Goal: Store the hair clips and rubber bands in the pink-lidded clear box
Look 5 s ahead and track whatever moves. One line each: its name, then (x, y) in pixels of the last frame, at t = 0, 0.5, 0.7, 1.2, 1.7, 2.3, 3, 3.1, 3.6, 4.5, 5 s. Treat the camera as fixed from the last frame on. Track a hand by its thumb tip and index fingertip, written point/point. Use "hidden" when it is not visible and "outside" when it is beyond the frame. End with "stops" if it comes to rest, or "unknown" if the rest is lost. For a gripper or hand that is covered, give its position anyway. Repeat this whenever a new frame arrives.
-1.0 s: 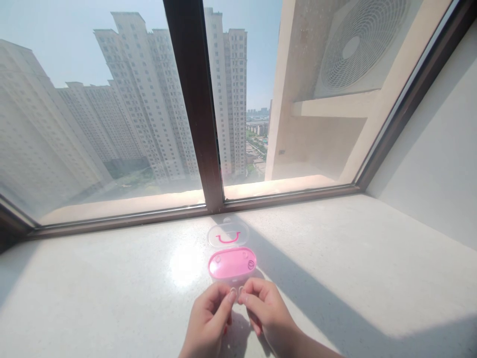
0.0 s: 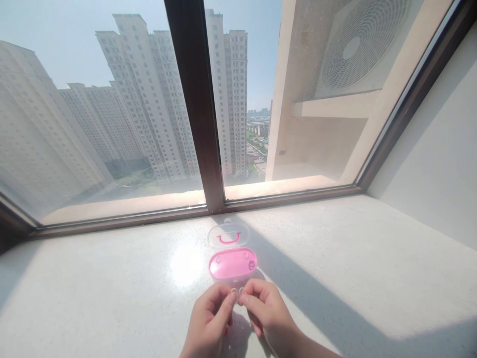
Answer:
small ring-shaped hair accessory: (237, 291) (238, 292) (237, 292) (237, 292) (237, 292) (238, 294) (241, 299) (241, 300) (237, 296) (218, 266) (220, 268)
left hand: (238, 292)/(236, 307) (239, 292)/(237, 307) (239, 292)/(237, 308) (239, 293)/(237, 309) (238, 293)/(236, 308) (240, 297)/(238, 308) (239, 300)/(242, 305) (239, 302)/(243, 305) (232, 301)/(236, 303) (217, 268)/(218, 274) (220, 271)/(218, 278)
right hand: (238, 296)/(244, 308) (237, 295)/(245, 308) (237, 296)/(245, 308) (237, 295)/(246, 308) (238, 297)/(246, 309) (241, 295)/(245, 308) (241, 301)/(242, 313) (241, 302)/(242, 315) (243, 300)/(236, 310) (238, 315)/(232, 317) (238, 313)/(232, 316)

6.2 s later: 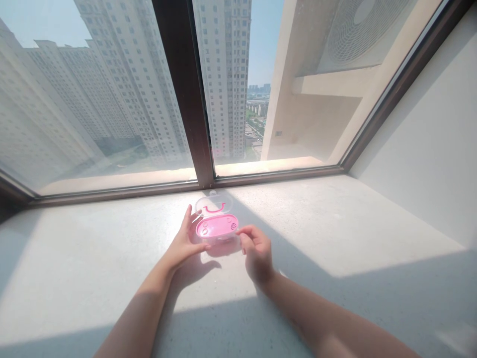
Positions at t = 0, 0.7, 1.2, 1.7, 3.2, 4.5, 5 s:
left hand: (211, 244)/(190, 205) (213, 241)/(193, 203) (212, 241)/(200, 205) (210, 241)/(211, 222) (216, 235)/(221, 225) (216, 227)/(213, 216) (217, 228)/(212, 217)
right hand: (242, 235)/(237, 236) (242, 220)/(240, 208) (235, 226)/(244, 204) (237, 224)/(230, 211) (222, 242)/(220, 222) (225, 230)/(220, 221) (223, 242)/(219, 222)

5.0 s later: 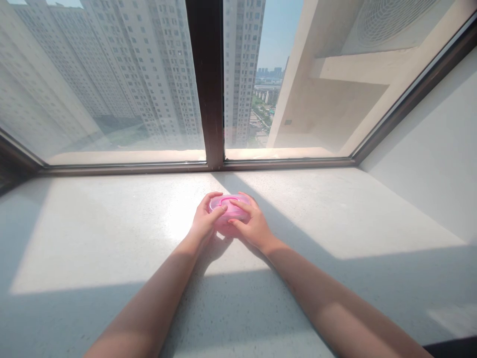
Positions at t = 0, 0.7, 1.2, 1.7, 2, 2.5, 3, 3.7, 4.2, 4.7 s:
clear plastic box with pink tray and handle: (229, 211) (229, 209) (229, 211) (233, 207) (285, 186) (288, 190) (272, 187) (275, 179) (296, 190) (295, 191)
left hand: (228, 206)/(223, 196) (228, 205)/(223, 195) (224, 204)/(219, 193) (211, 199)/(209, 192) (208, 199)/(207, 196) (216, 205)/(207, 213) (219, 207)/(211, 214) (220, 207)/(213, 214) (220, 207)/(213, 214) (218, 212)/(211, 216)
right hand: (232, 220)/(230, 202) (237, 219)/(231, 198) (238, 218)/(236, 194) (243, 215)/(243, 192) (288, 197)/(299, 181) (280, 200)/(296, 184) (268, 193)/(283, 182) (271, 188)/(276, 178) (294, 196)/(307, 177) (244, 205)/(257, 216)

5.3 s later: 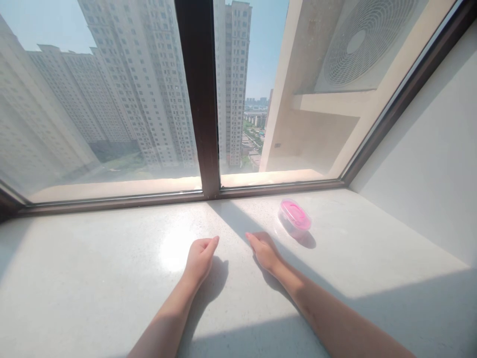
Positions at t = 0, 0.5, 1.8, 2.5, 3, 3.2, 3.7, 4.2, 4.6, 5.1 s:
left hand: (218, 237)/(204, 254) (221, 239)/(208, 254) (223, 241)/(216, 258) stops
right hand: (246, 233)/(257, 248) (243, 241)/(256, 252) (243, 243)/(254, 252) (242, 242)/(254, 251) (241, 242)/(254, 252) (241, 243)/(253, 252) (240, 241)/(252, 252) (240, 243)/(251, 253) (239, 243)/(251, 254) (251, 238)/(259, 251)

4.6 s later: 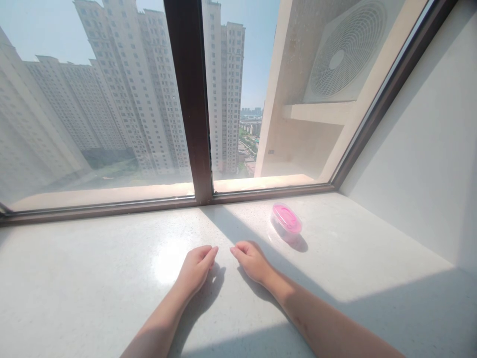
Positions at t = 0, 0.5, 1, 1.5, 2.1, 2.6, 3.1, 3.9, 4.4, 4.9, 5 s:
clear plastic box with pink tray and handle: (286, 223) (286, 223) (286, 223) (274, 217) (227, 255) (224, 259) (231, 253) (228, 258) (227, 259) (227, 266) (227, 267)
left hand: (217, 246)/(210, 267) (217, 247)/(210, 268) (216, 246)/(210, 266) (215, 246)/(209, 264) (219, 249)/(217, 239) (215, 250)/(217, 238) (225, 264)/(227, 244) (227, 266)/(229, 241) (224, 258)/(225, 243) (222, 248)/(227, 250) (222, 248)/(227, 251)
right hand: (231, 248)/(243, 259) (242, 242)/(251, 256) (299, 215)/(297, 213) (272, 222)/(278, 207) (231, 272)/(227, 238) (229, 279)/(231, 232) (236, 256)/(236, 228) (240, 243)/(231, 243) (234, 266)/(227, 242) (234, 266)/(225, 259) (233, 266)/(225, 259)

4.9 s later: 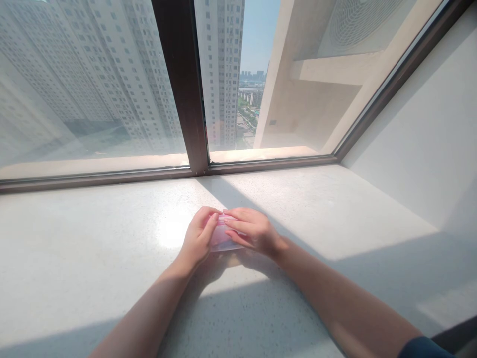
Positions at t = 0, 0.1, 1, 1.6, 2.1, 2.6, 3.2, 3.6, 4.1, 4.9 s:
clear plastic box with pink tray and handle: (223, 232) (223, 232) (224, 234) (226, 231) (223, 221) (220, 221) stops
left hand: (217, 215)/(223, 218) (217, 215)/(222, 218) (217, 214)/(222, 222) (218, 219)/(223, 217) (212, 218)/(217, 210) (208, 214)/(209, 206) (210, 215)/(213, 210) (209, 214)/(211, 207) (196, 206)/(207, 203) (201, 208)/(208, 208)
right hand: (229, 232)/(221, 225) (229, 231)/(221, 225) (229, 227)/(221, 224) (232, 223)/(229, 223) (227, 237)/(232, 193) unknown

